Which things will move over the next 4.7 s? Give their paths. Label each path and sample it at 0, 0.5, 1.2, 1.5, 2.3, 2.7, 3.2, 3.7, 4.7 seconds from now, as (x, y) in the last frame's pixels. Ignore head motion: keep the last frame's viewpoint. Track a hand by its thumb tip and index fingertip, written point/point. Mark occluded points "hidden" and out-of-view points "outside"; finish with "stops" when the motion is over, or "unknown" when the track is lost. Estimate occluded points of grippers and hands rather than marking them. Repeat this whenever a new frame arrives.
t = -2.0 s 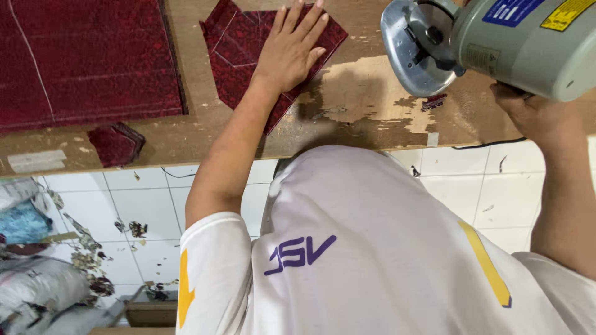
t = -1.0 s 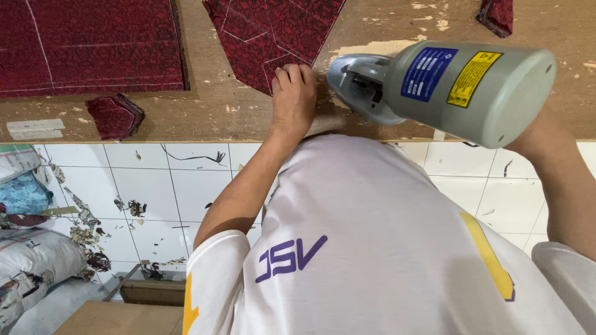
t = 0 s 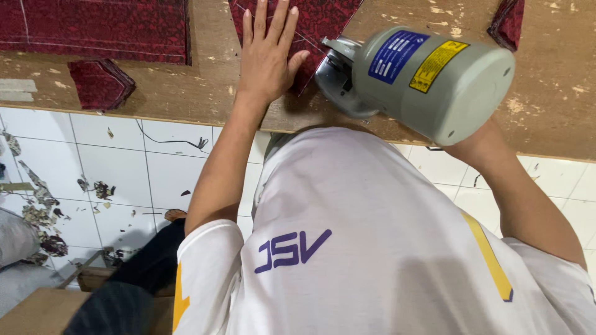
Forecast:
grey-green electric fabric cutter: (410, 79) (415, 81) (408, 72) (401, 63) (397, 46) (398, 36) (396, 28) (398, 29) (408, 33)
left hand: (306, 54)/(292, 9) (313, 55)/(295, 10) (313, 54)/(296, 9) (315, 53)/(295, 7) (300, 41)/outside (300, 41)/outside (296, 34)/outside (301, 37)/outside outside
right hand: (410, 126)/(415, 98) (419, 130)/(414, 104) (408, 116)/(404, 99) (396, 113)/(400, 94) (397, 100)/(396, 86) (396, 91)/(394, 81) (395, 90)/(394, 78) (395, 88)/(395, 79) (406, 88)/(405, 79)

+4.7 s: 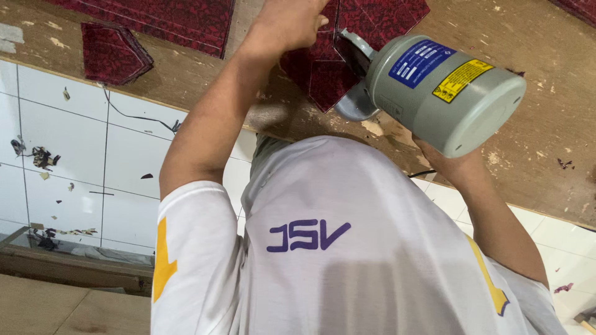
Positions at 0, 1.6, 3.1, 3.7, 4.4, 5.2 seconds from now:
grey-green electric fabric cutter: (426, 87) (468, 172) (463, 143) (469, 130) (478, 139) (447, 146)
chalk-marked red patterned fabric stack: (328, 48) (285, 75) (285, 83) (284, 68) (313, 91) (294, 86)
left hand: (325, 19)/outside (381, 27)/(393, 2) (322, 16)/(321, 3) (274, 75)/(260, 61) (322, 90)/(326, 76) (282, 62)/(278, 46)
right hand: (415, 132)/(416, 124) (462, 196)/(469, 192) (458, 186)/(455, 188) (475, 174)/(472, 180) (474, 171)/(478, 173) (460, 169)/(468, 164)

